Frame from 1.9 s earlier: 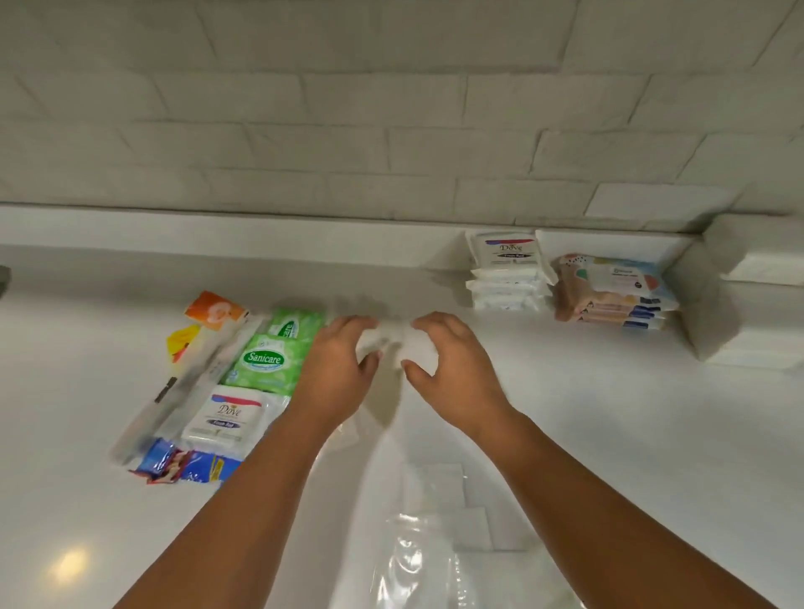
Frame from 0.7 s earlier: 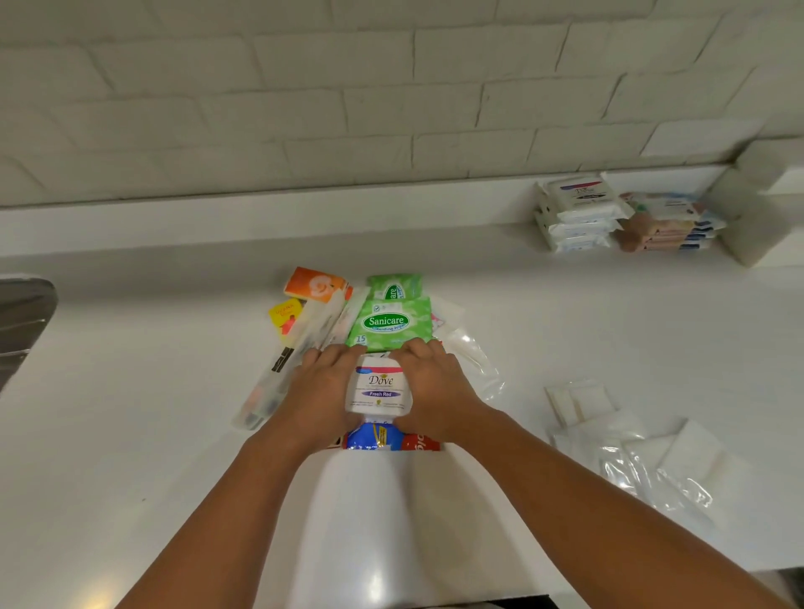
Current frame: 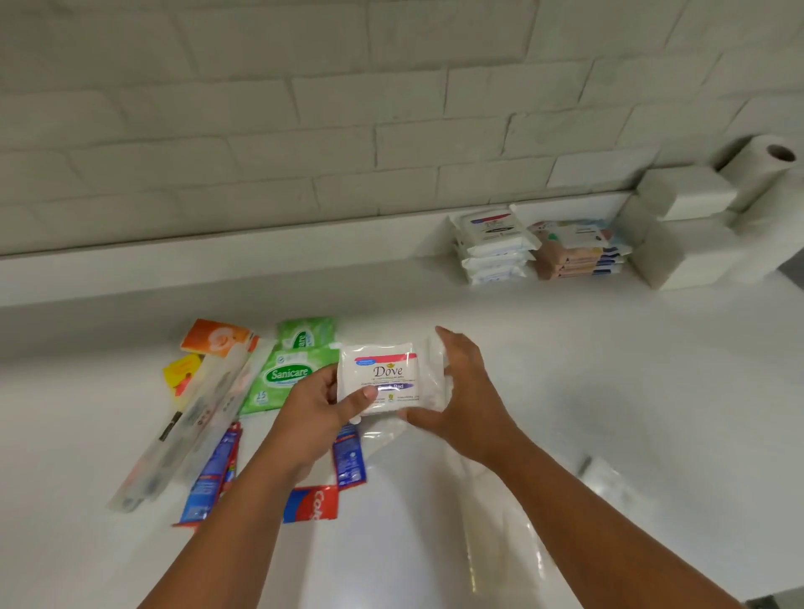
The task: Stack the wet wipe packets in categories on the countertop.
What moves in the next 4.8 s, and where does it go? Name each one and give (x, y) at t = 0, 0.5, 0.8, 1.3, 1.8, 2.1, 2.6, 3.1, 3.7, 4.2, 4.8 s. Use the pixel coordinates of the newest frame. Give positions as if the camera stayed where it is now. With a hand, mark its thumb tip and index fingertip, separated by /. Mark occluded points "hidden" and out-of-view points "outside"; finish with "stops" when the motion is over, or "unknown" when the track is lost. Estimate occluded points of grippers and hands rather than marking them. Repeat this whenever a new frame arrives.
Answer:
white Dove wipes packet: (388, 378) (499, 268) (509, 201) (498, 209) stops
green Sanicare wipes packet: (286, 375) (286, 375) (286, 375) (286, 375) (286, 375) (286, 375) (286, 375) (286, 375) (296, 372) (300, 377) (369, 347)
left hand: (375, 391)/(371, 373) (476, 275)/(477, 268) (488, 209)/(491, 212) (485, 214)/(470, 221) (483, 206)/(469, 217) (479, 216)/(459, 214) (406, 296)/(402, 286) (281, 410)/(284, 391) (273, 430)/(271, 400) (278, 398)/(268, 384) (345, 354)/(330, 340)
right hand: (397, 407)/(428, 334) (530, 274)/(531, 264) (540, 205)/(542, 194) (519, 212)/(520, 203) (525, 211)/(529, 191) (516, 219)/(518, 193) (449, 302)/(446, 281) (329, 420)/(329, 390) (315, 416)/(328, 385) (314, 377)/(326, 372) (391, 349)/(391, 348)

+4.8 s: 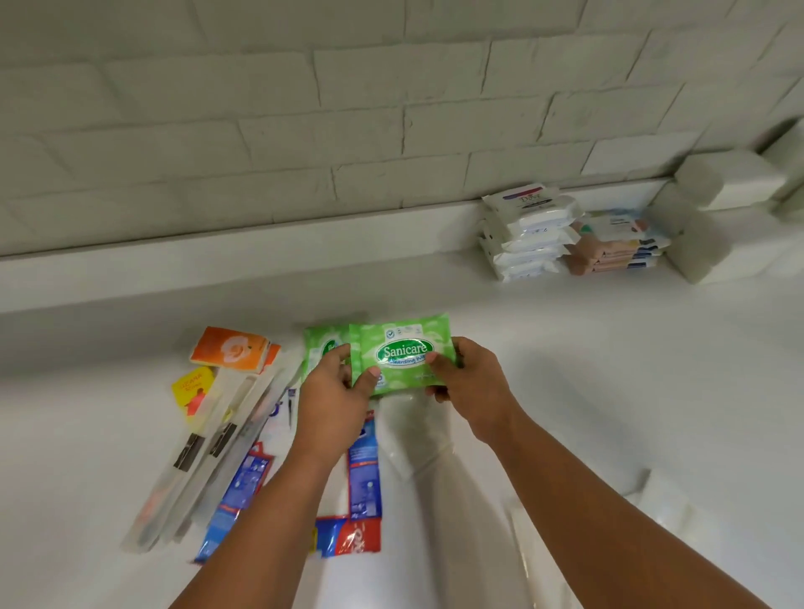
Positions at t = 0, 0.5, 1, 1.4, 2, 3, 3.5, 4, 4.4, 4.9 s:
green Sanicare wipes packet: (402, 354) (442, 284) (437, 267) (446, 262) (436, 264) (436, 264) (436, 264) (436, 264) hidden hidden
green Sanicare wipes packet: (327, 344) (327, 344) (327, 344) (327, 344) (327, 344) (343, 358) (339, 359) (387, 295) (431, 259) (435, 261)
left hand: (379, 364)/(358, 347) (418, 289)/(408, 275) (436, 289)/(414, 273) (455, 268)/(428, 247) (527, 245)/(514, 197) (353, 371)/(328, 341) (360, 384)/(330, 329) (360, 318)/(350, 315) (400, 275)/(401, 275) (412, 270)/(395, 270)
right hand: (429, 357)/(428, 355) (479, 306)/(471, 292) (484, 285)/(469, 275) (535, 234)/(548, 207) (558, 231)/(564, 210) (349, 341)/(358, 306) (336, 338)/(349, 337) (420, 296)/(418, 288) (454, 277)/(456, 255) (454, 279)/(462, 258)

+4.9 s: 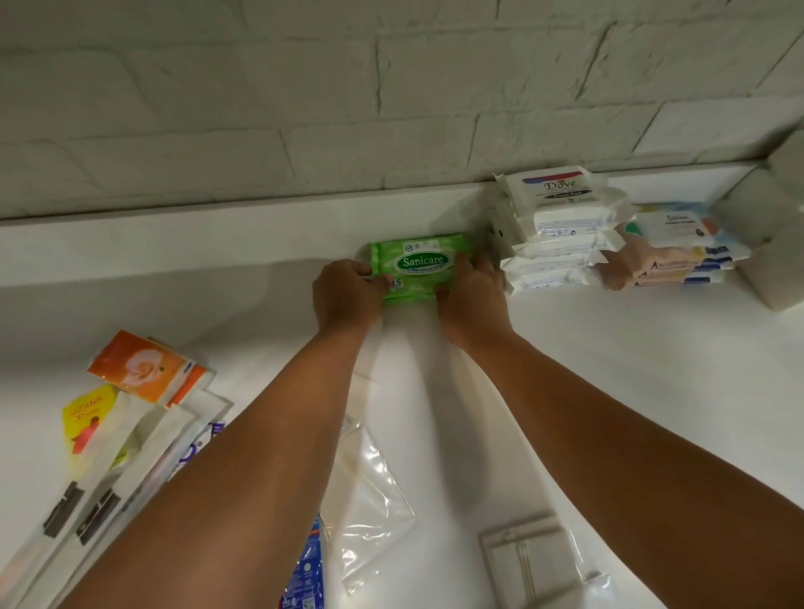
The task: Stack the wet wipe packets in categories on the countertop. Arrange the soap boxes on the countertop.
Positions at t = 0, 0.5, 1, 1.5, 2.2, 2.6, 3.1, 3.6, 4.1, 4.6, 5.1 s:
orange soap box: (139, 367) (139, 367) (139, 367) (139, 367) (139, 367) (150, 360) (169, 463) (195, 537) (178, 523) (227, 427) (311, 306)
yellow soap box with rose: (89, 422) (89, 422) (89, 422) (89, 422) (89, 422) (81, 419) (92, 529) (86, 594) hidden hidden hidden
frosted toothbrush package with black label: (98, 516) (98, 516) (98, 516) (98, 516) (127, 499) (141, 492) outside outside outside stops
frosted toothbrush package with gray print: (153, 469) (153, 469) (153, 469) (153, 469) (158, 495) (161, 510) outside outside outside stops
blue Colgate sachet: (308, 571) (308, 571) (308, 571) (303, 545) (302, 581) (323, 565) outside outside outside stops
blue sachet strip with red edges: (152, 541) (152, 541) (152, 541) (152, 541) (152, 541) (182, 540) outside outside stops
white sachet with blue lettering: (292, 475) (292, 475) (292, 475) (292, 475) (292, 475) (281, 517) (288, 603) outside outside stops
white sachet with blue lettering: (201, 446) (201, 446) (201, 446) (201, 446) (206, 447) (209, 448) (233, 577) hidden hidden hidden hidden
left hand: (391, 275)/(371, 272) (340, 289)/(330, 276) (258, 432)/(261, 411) (282, 561)/(285, 505) (181, 456)/(169, 402) (216, 405)/(191, 347) (243, 503)/(215, 433) (258, 558)/(227, 467) (177, 515)/(173, 514) (230, 435)/(244, 424) (307, 314)/(303, 304)
right hand: (445, 290)/(458, 261) (393, 318)/(406, 274) (304, 470)/(312, 426) outside/(326, 556) (258, 531)/(285, 452) (242, 484)/(278, 404) (243, 588)/(273, 490) outside/(293, 536) (202, 540)/(235, 521) (265, 442)/(263, 449) (340, 325)/(343, 309)

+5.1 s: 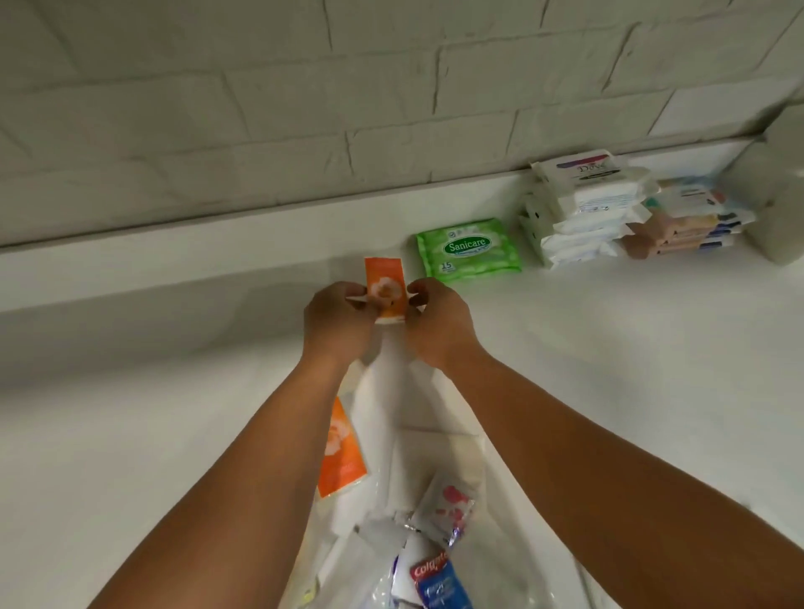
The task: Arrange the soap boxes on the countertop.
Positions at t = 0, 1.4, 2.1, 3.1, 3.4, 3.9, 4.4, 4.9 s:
orange soap box: (337, 446) (337, 446) (338, 427) (373, 306) (371, 258) (382, 258) (383, 255) (375, 279)
left hand: (375, 299)/(367, 292) (325, 359)/(319, 346) (321, 443)/(297, 398) (359, 315)/(341, 343) (374, 277)/(368, 273) (386, 267)/(379, 269) (389, 273)/(386, 290) (358, 285)/(344, 269)
right hand: (408, 305)/(406, 292) (366, 390)/(367, 358) (320, 476)/(348, 431) (391, 282)/(380, 261) (418, 279)/(405, 256) (410, 294)/(387, 285) (403, 289)/(380, 272) (380, 310)/(382, 282)

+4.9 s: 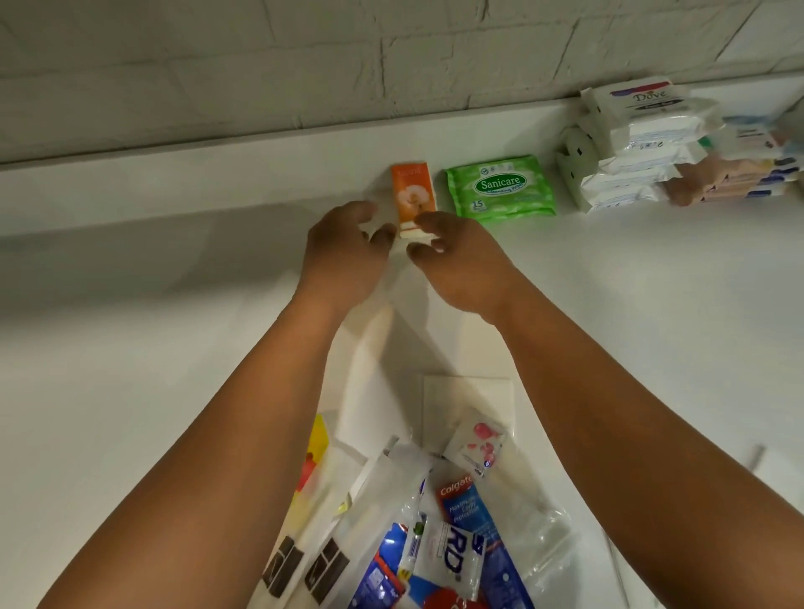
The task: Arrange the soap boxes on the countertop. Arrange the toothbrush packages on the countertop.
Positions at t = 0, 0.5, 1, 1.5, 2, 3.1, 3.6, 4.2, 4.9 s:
yellow soap box with rose: (313, 452) (313, 452) (303, 447) (333, 348) (385, 242) (414, 185) stops
frosted toothbrush package with black label: (325, 569) (325, 569) (325, 569) (325, 569) (325, 569) (325, 569) (325, 569) (315, 554) (301, 535)
left hand: (388, 220)/(372, 202) (305, 395)/(305, 362) (287, 433)/(292, 413) (313, 342)/(287, 304) (379, 268)/(361, 257) (406, 197)/(399, 205) (403, 273)/(397, 261) (345, 515)/(344, 484) (280, 577)/(290, 570)
right hand: (411, 246)/(412, 218) (333, 424)/(344, 404) (316, 433)/(323, 442) (353, 351)/(350, 317) (413, 263)/(405, 253) (458, 235)/(428, 228) (436, 318)/(424, 288) (403, 542)/(385, 501) outside/(391, 604)

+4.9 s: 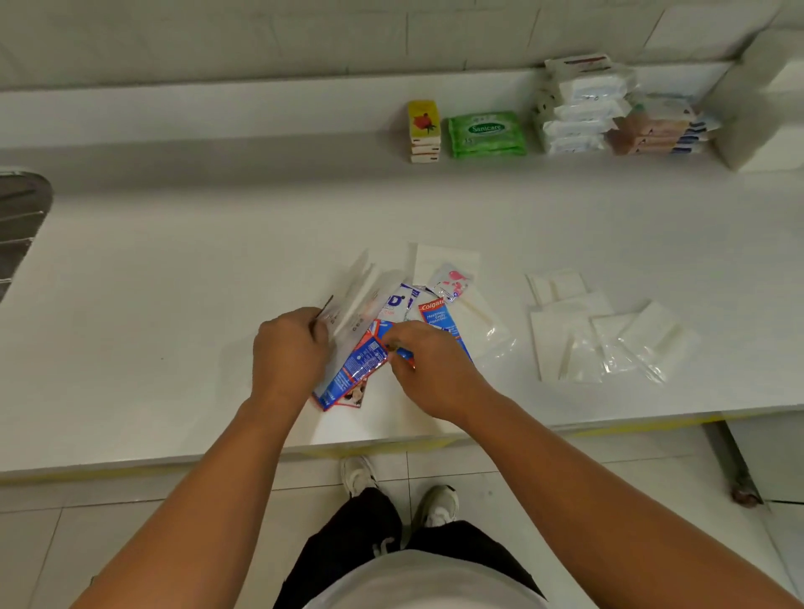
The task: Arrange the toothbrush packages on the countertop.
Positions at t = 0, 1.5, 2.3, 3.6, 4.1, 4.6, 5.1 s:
frosted toothbrush package with black label: (329, 309) (377, 171) (391, 161) (383, 159) stops
frosted package with red toothbrush: (311, 328) (311, 328) (311, 328) (311, 328) (299, 303) (312, 247) (333, 186)
left hand: (316, 318)/(321, 325) (382, 182)/(385, 189) (397, 170)/(381, 180) (308, 251)/(318, 243) (285, 283)/(292, 283) (289, 235)/(280, 225) (318, 186)/(327, 181)
right hand: (390, 353)/(384, 337) (377, 199)/(395, 181) (403, 194)/(397, 194) (331, 285)/(324, 266) (317, 293)/(315, 291) (348, 248)/(346, 247) (356, 212)/(342, 224)

